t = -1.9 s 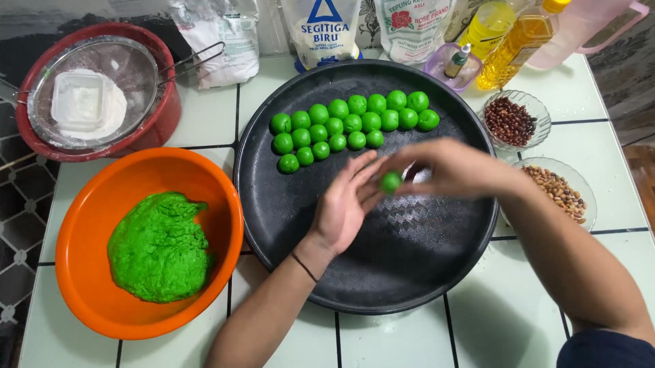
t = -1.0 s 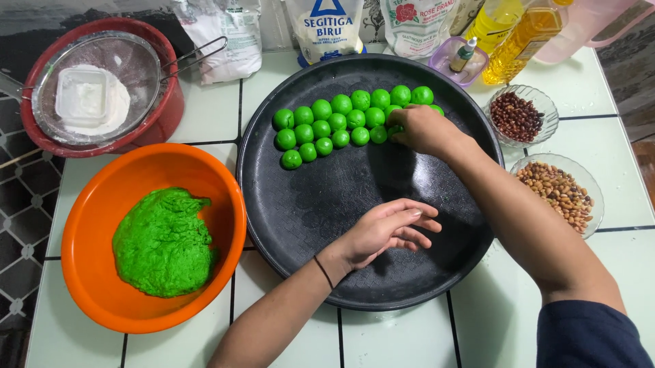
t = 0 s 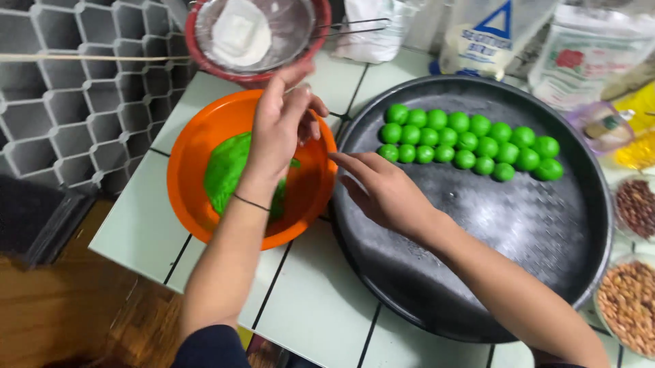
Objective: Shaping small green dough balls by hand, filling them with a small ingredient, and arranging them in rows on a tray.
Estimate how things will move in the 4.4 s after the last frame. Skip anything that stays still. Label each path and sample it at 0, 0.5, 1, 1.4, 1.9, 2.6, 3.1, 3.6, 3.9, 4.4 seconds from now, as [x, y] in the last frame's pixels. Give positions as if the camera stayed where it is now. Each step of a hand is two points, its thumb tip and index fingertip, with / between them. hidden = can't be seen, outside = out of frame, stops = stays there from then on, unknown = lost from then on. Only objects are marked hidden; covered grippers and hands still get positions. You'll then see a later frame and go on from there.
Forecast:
small piece of green dough: hidden hidden [270, 138] [278, 124] [276, 128] hidden hidden [503, 202] [525, 210] [538, 205]
left hand: [304, 91]/[312, 69] [255, 121]/[263, 115] [253, 137]/[279, 112] [275, 153]/[280, 141] [259, 141]/[264, 130] [247, 123]/[255, 106] [263, 119]/[271, 103] [471, 190]/[490, 178] [522, 195]/[552, 167] [531, 181]/[546, 177]
right hand: [348, 185]/[332, 155] [290, 164]/[282, 142] [267, 156]/[278, 142] [263, 121]/[275, 124] [267, 135]/[266, 119] [273, 106]/[279, 129] [354, 119]/[350, 137] [507, 181]/[488, 193] [534, 197]/[514, 186] [550, 200]/[528, 178]

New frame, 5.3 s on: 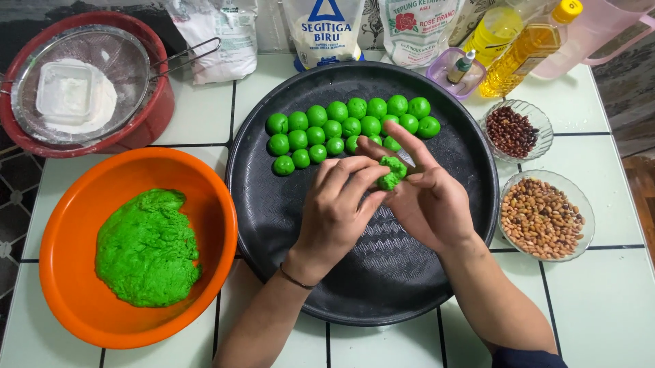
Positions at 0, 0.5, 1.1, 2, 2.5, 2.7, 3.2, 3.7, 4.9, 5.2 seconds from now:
small piece of green dough: [391, 173] [373, 169] [376, 177] [369, 182] [374, 169] [361, 171] [372, 181] [371, 184] [377, 166] [361, 161]
left hand: [382, 192]/[387, 168] [372, 190]/[362, 143] [369, 187]/[370, 162] [360, 198]/[363, 183] [357, 190]/[361, 169] [361, 184]/[348, 147] [363, 193]/[362, 172] [363, 187]/[360, 171] [340, 172]/[349, 159] [345, 159]/[365, 139]
right hand: [413, 184]/[386, 125] [387, 177]/[390, 141] [381, 185]/[379, 156] [392, 184]/[385, 161] [402, 168]/[397, 141] [373, 197]/[369, 160] [388, 189]/[384, 161] [370, 193]/[368, 168] [418, 167]/[413, 148] [376, 197]/[372, 158]

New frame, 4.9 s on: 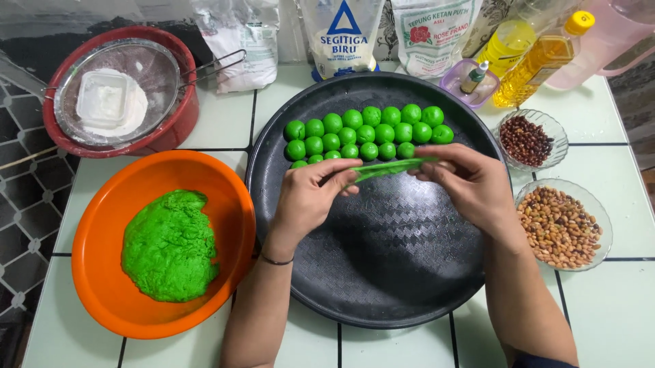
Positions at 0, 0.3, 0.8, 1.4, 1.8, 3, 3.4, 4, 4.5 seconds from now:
small piece of green dough: [387, 169] [372, 163] [362, 172] [339, 180] [375, 216] [361, 182] [361, 172] [380, 183] [396, 186]
left hand: [352, 174]/[360, 162] [357, 161]/[376, 144] [352, 158]/[368, 160] [359, 166]/[367, 171] [387, 188]/[379, 150] [347, 163]/[365, 144] [343, 159]/[352, 147] [387, 191]/[379, 168] [374, 199]/[378, 178]
right hand: [427, 171]/[421, 153] [386, 197]/[382, 160] [401, 186]/[392, 165] [388, 189]/[385, 154] [383, 197]/[392, 133] [350, 114]/[359, 67] [381, 114]/[374, 78] [376, 191]/[378, 156] [437, 186]/[427, 169]

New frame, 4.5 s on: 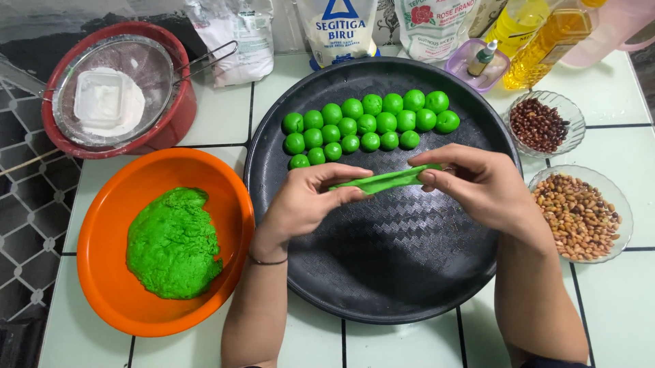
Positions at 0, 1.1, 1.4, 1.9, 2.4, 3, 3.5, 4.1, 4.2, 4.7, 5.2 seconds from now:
small piece of green dough: [386, 181] [378, 166] [380, 171] [389, 170] [403, 163] [366, 174] [372, 180] [375, 181] [379, 178] [368, 147] [381, 182]
left hand: [362, 195]/[367, 173] [388, 198]/[378, 143] [373, 185]/[374, 143] [374, 185]/[371, 164] [378, 175]/[378, 146] [391, 185]/[372, 167] [348, 165]/[375, 191] [370, 181]/[369, 196] [363, 188]/[369, 184] [371, 167]/[380, 142] [383, 198]/[385, 154]
right hand: [430, 180]/[419, 162] [398, 175]/[402, 129] [394, 184]/[388, 151] [402, 171]/[399, 152] [413, 163]/[415, 136] [389, 188]/[380, 160] [382, 188]/[379, 162] [395, 182]/[384, 160] [409, 179]/[403, 150] [381, 186]/[371, 167] [396, 181]/[389, 164]

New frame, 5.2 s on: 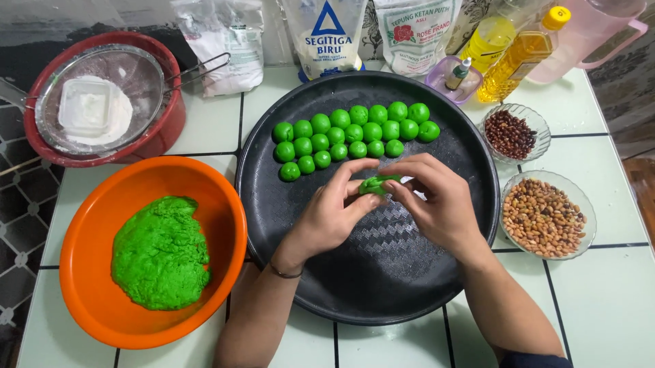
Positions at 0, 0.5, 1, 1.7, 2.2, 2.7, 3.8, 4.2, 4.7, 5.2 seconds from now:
small piece of green dough: [377, 185] [370, 187] [372, 181] [385, 163] [364, 175] [356, 182] [367, 185] [367, 178] [362, 180] [373, 172]
left hand: [379, 200]/[379, 159] [373, 193]/[369, 194] [349, 183]/[352, 181] [370, 196]/[379, 171] [374, 188]/[363, 174] [364, 197]/[361, 179] [359, 181]/[359, 180] [354, 191]/[353, 163] [352, 187]/[355, 165] [342, 184]/[346, 164]
right hand: [390, 184]/[384, 169] [375, 197]/[370, 170] [402, 179]/[396, 163] [382, 178]/[394, 148] [388, 184]/[380, 163] [371, 191]/[366, 175] [377, 182]/[371, 172] [396, 165]/[386, 154] [378, 191]/[376, 168] [411, 169]/[408, 148]

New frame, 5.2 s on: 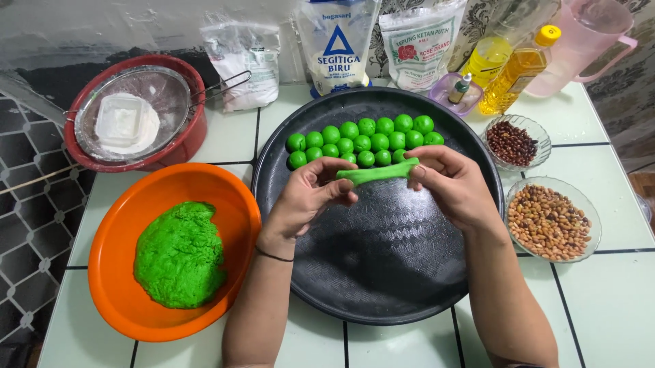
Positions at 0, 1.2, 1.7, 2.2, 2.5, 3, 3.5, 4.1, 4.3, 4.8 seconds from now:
small piece of green dough: [379, 173] [368, 181] [373, 188] [380, 177] [369, 160] [367, 181] [379, 187] [374, 186] [372, 187] [386, 188]
left hand: [350, 183]/[354, 166] [376, 187]/[370, 169] [373, 190]/[371, 182] [351, 188]/[364, 169] [345, 165]/[360, 154] [367, 189]/[361, 152] [372, 198]/[373, 183] [369, 183]/[366, 179] [360, 176]/[363, 176] [370, 208]/[369, 199]
right hand: [414, 170]/[411, 151] [390, 193]/[382, 170] [390, 197]/[385, 179] [418, 167]/[412, 152] [395, 174]/[406, 132] [386, 183]/[390, 147] [387, 193]/[381, 175] [381, 197]/[376, 174] [387, 195]/[381, 177] [407, 179]/[403, 156]

